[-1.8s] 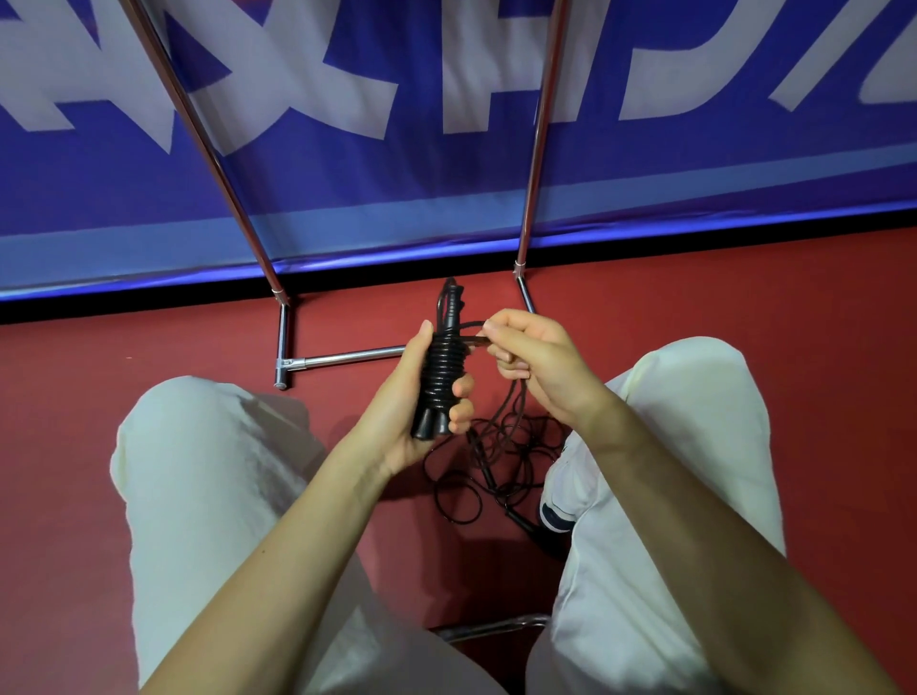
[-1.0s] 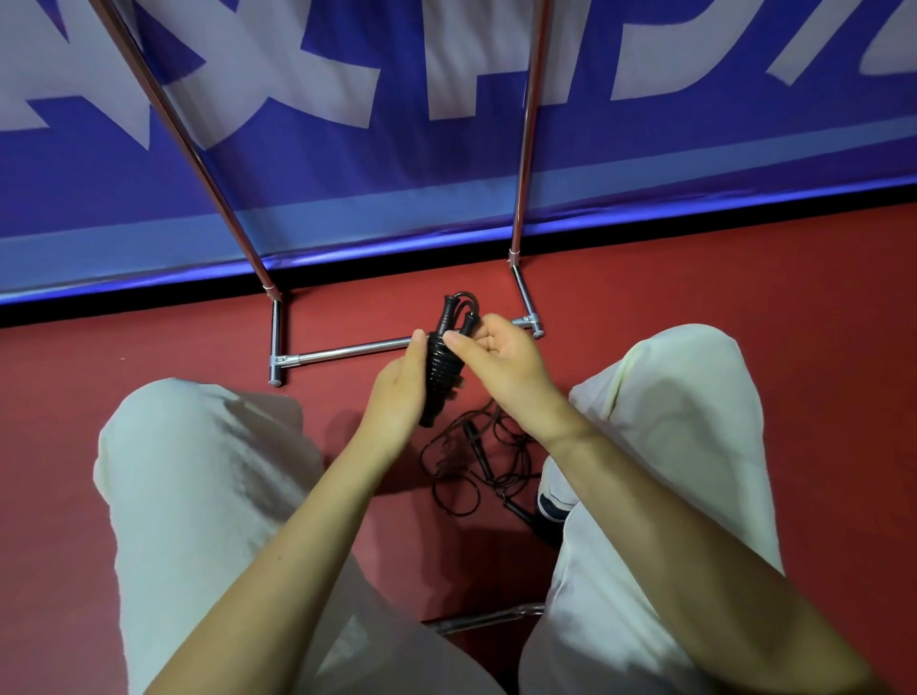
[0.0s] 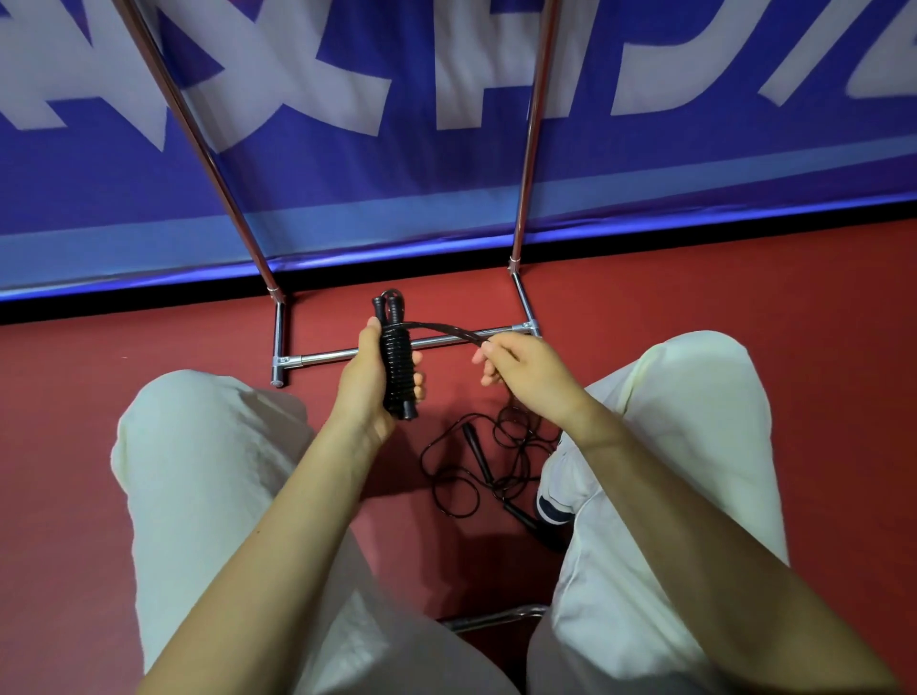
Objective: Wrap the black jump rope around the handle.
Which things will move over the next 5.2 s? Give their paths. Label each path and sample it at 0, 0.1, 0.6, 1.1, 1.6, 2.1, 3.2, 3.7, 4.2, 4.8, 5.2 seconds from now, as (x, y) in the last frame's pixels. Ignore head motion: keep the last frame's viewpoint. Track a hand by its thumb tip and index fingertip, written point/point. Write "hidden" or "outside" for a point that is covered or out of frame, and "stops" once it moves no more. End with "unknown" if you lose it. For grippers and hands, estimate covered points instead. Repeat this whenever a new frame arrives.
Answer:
black jump rope: (397, 357) (389, 356) (412, 361) (418, 370) (405, 354) (440, 368) (440, 372) (443, 373) (454, 379) (429, 372) (434, 360)
left hand: (376, 317)/(407, 344) (368, 314)/(401, 341) (390, 315)/(419, 344) (390, 329)/(437, 360) (383, 309)/(425, 341) (436, 311)/(468, 373) (430, 329)/(468, 358) (430, 314)/(466, 397) (431, 336)/(476, 383) (414, 320)/(450, 365) (421, 304)/(462, 357)
right hand: (489, 347)/(477, 367) (477, 349)/(461, 366) (463, 357)/(468, 344) (448, 356)/(449, 344) (449, 333)/(438, 349) (458, 327)/(445, 316) (448, 334)/(458, 355) (451, 346)/(442, 342) (450, 342)/(476, 354) (460, 337)/(463, 342) (466, 321)/(469, 333)

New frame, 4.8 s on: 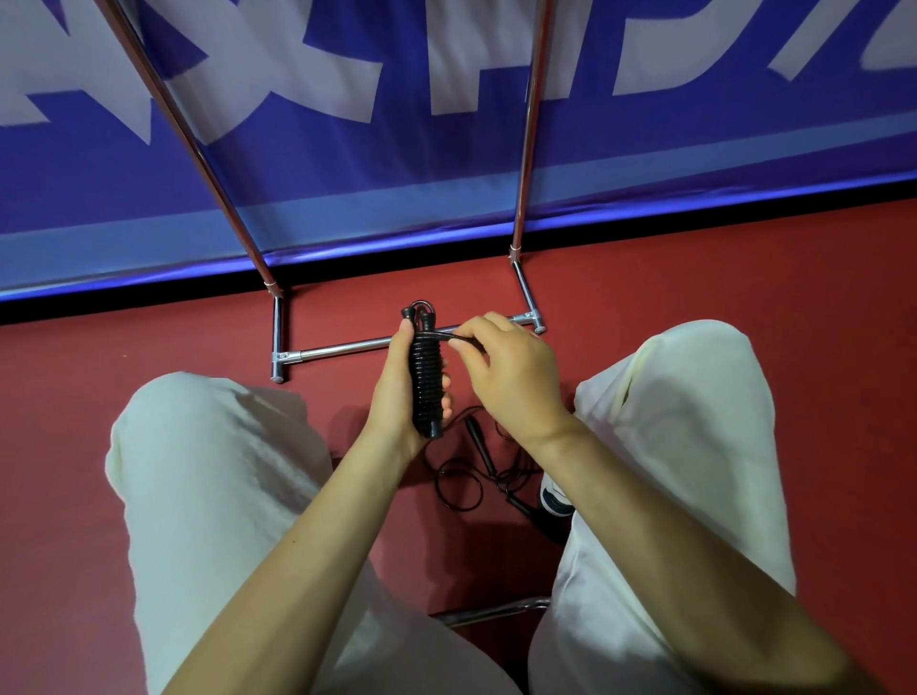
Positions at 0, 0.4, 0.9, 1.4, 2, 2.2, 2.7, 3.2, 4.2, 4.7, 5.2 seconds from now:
black jump rope: (426, 371) (430, 360) (447, 387) (440, 382) (430, 374) (438, 382) (456, 377) (428, 373) (455, 384) (440, 384) (458, 381)
left hand: (410, 318)/(447, 363) (416, 302)/(459, 357) (408, 314)/(476, 390) (417, 327)/(470, 368) (411, 312)/(458, 359) (415, 314)/(460, 387) (433, 330)/(479, 378) (401, 322)/(454, 362) (425, 341)/(479, 377) (424, 319)/(457, 396) (427, 332)/(483, 376)
right hand: (457, 335)/(461, 340) (463, 319)/(466, 331) (445, 335)/(449, 350) (446, 347)/(450, 348) (451, 331)/(463, 352) (445, 334)/(436, 321) (446, 351)/(477, 357) (457, 339)/(461, 363) (451, 350)/(489, 362) (464, 345)/(468, 339) (459, 348)/(483, 354)

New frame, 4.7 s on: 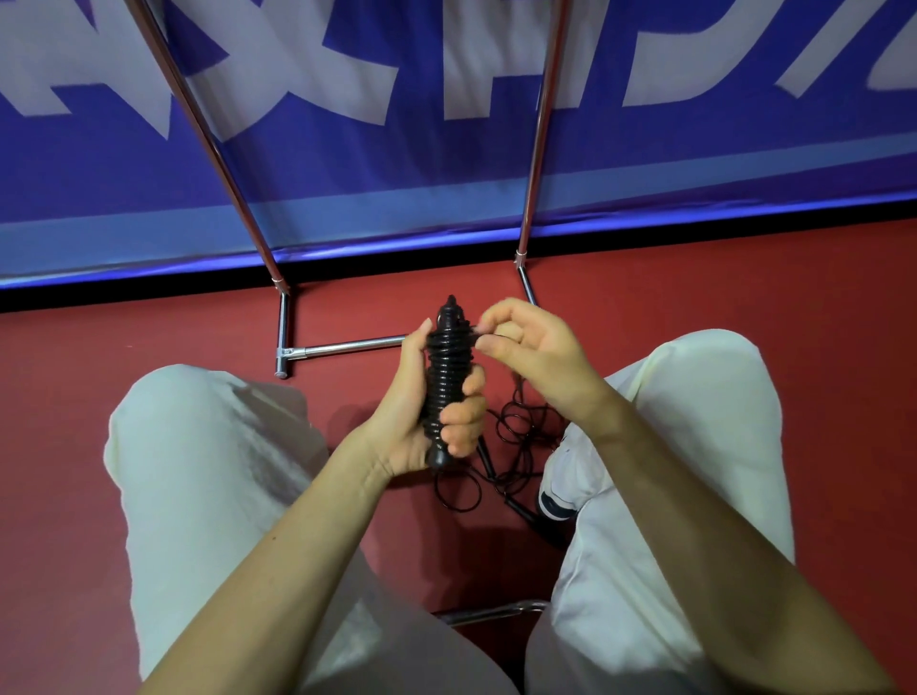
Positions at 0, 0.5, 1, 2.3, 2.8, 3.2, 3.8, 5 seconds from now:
black jump rope: (447, 378) (464, 378) (449, 388) (428, 380) (388, 364) (425, 375) (438, 361) (436, 413)
left hand: (434, 315)/(463, 390) (435, 328)/(488, 374) (431, 322)/(480, 359) (404, 312)/(452, 354) (356, 303)/(397, 334) (407, 321)/(436, 361) (427, 322)/(442, 348) (426, 318)/(467, 410)
right hand: (472, 341)/(475, 336) (466, 344)/(489, 351) (462, 343)/(457, 332) (474, 369)/(468, 361) (497, 332)/(512, 313) (453, 361)/(450, 366) (453, 358)/(436, 398) (448, 385)/(429, 348)

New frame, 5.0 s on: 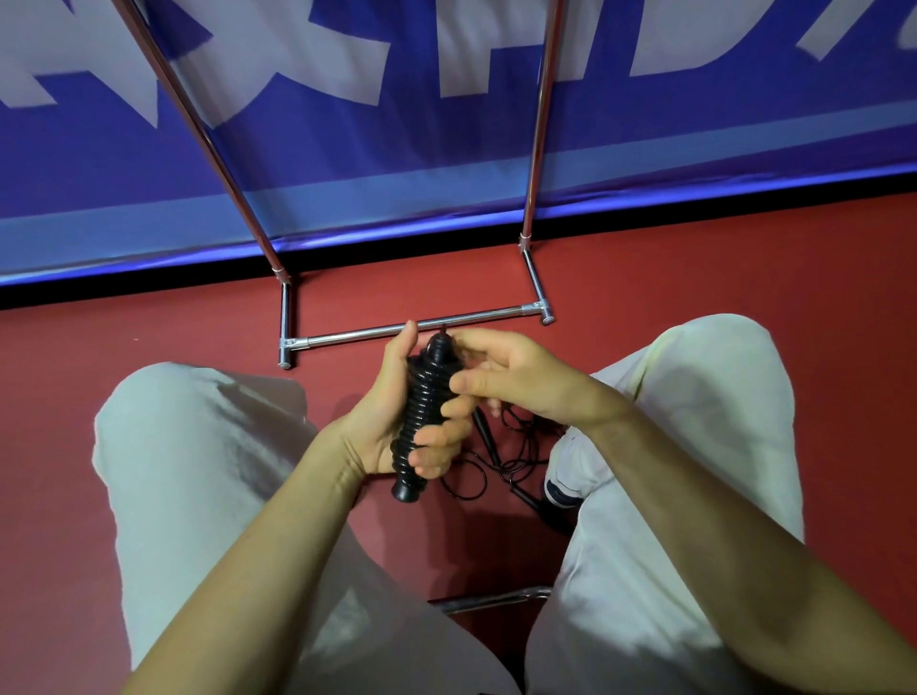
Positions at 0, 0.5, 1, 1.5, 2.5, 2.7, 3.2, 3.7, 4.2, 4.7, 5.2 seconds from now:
black jump rope: (427, 410) (443, 384) (445, 365) (453, 389) (452, 381) (432, 372) (452, 375) (438, 375) stops
left hand: (414, 310)/(459, 406) (431, 318)/(475, 363) (431, 317)/(465, 335) (446, 322)/(486, 359) (443, 322)/(486, 352) (415, 305)/(472, 331) (443, 313)/(484, 342) (416, 303)/(477, 346) (417, 304)/(474, 345) (433, 298)/(475, 351) (428, 304)/(473, 352)
right hand: (440, 380)/(421, 342) (436, 359)/(460, 351) (484, 304)/(473, 314) (477, 301)/(444, 315) (467, 311)/(433, 301) (461, 321)/(441, 315) (485, 307)/(469, 294) (464, 315)/(456, 297) (465, 318)/(440, 309) (472, 316)/(459, 304) (459, 320)/(448, 312)

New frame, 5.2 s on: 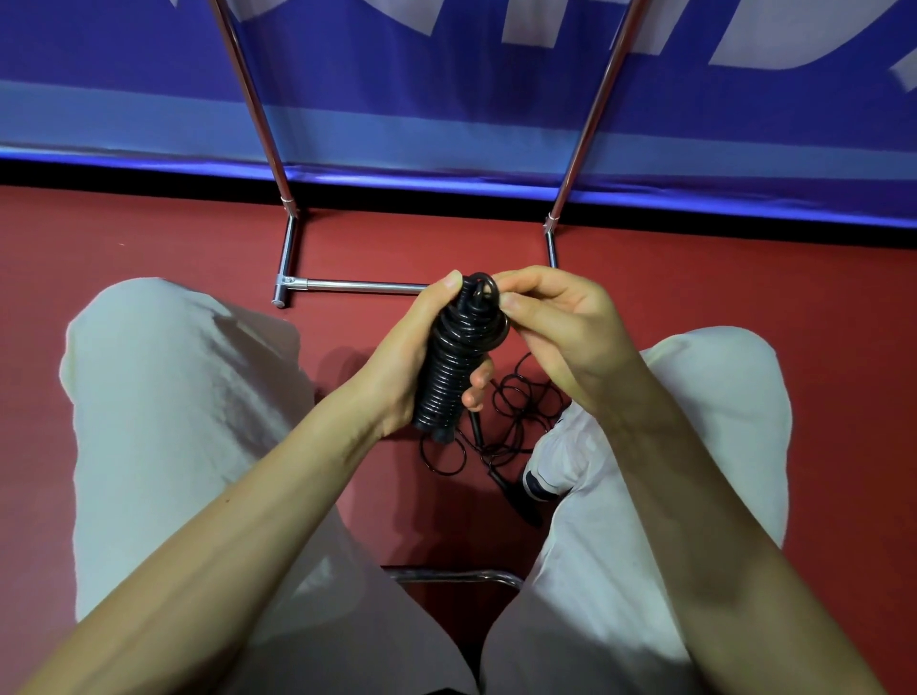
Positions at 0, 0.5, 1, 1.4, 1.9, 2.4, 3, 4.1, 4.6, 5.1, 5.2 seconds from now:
black jump rope: (457, 357) (451, 344) (455, 346) (463, 339) (457, 330) (462, 330) (470, 339) (477, 333) (469, 334) (461, 329) (460, 330)
left hand: (464, 275)/(503, 338) (454, 267)/(493, 325) (456, 279)/(487, 292) (462, 282)/(505, 283) (475, 294)/(483, 284) (467, 281)/(470, 287) (467, 278)/(490, 284) (464, 271)/(482, 287) (467, 271)/(477, 276) (476, 277)/(474, 277) (471, 281)/(474, 276)
right hand: (494, 300)/(483, 288) (491, 285)/(492, 282) (477, 291)/(472, 264) (484, 284)/(474, 249) (489, 292)/(480, 281) (484, 287)/(481, 273) (501, 283)/(493, 262) (504, 269)/(485, 271) (495, 268)/(484, 269) (488, 278)/(479, 253) (489, 279)/(480, 263)

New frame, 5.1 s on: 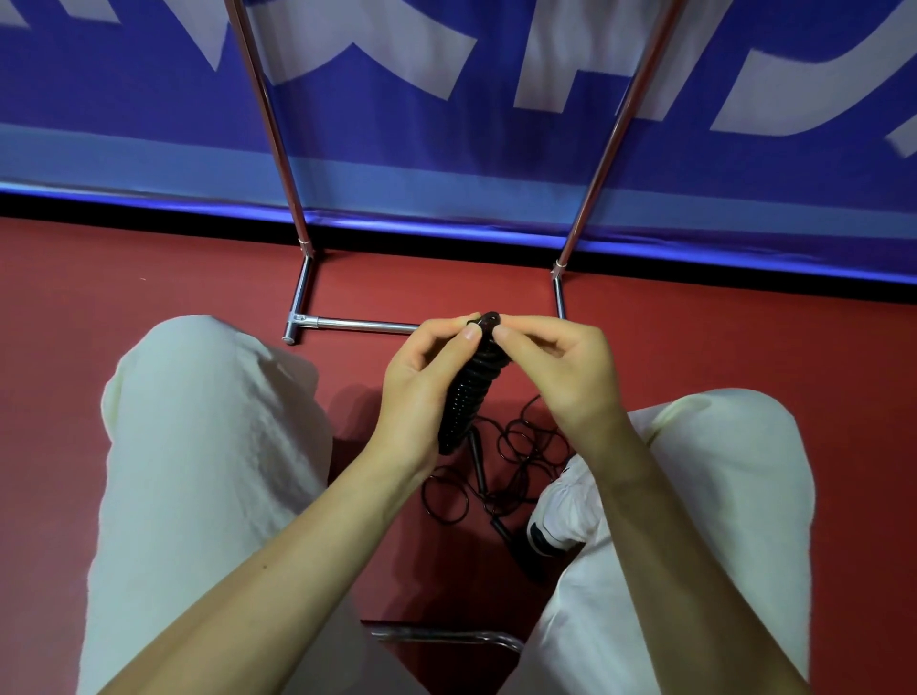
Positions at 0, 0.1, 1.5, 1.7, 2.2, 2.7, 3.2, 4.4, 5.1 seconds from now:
black jump rope: (468, 383) (468, 384) (473, 385) (471, 393) (472, 393) (473, 403) (460, 410) (463, 396) (470, 406)
left hand: (485, 333)/(483, 332) (481, 336)/(483, 331) (465, 298)/(523, 353) (467, 303)/(532, 357) (469, 306)/(526, 354) (478, 317)/(531, 365) (467, 314)/(512, 375) (457, 309)/(509, 358) (488, 319)/(522, 365)
right hand: (497, 334)/(488, 310) (498, 334)/(489, 318) (512, 342)/(496, 341) (508, 331)/(498, 340) (504, 327)/(488, 329) (507, 337)/(499, 322) (504, 351)/(484, 352) (493, 330)/(469, 325) (491, 336)/(472, 339)

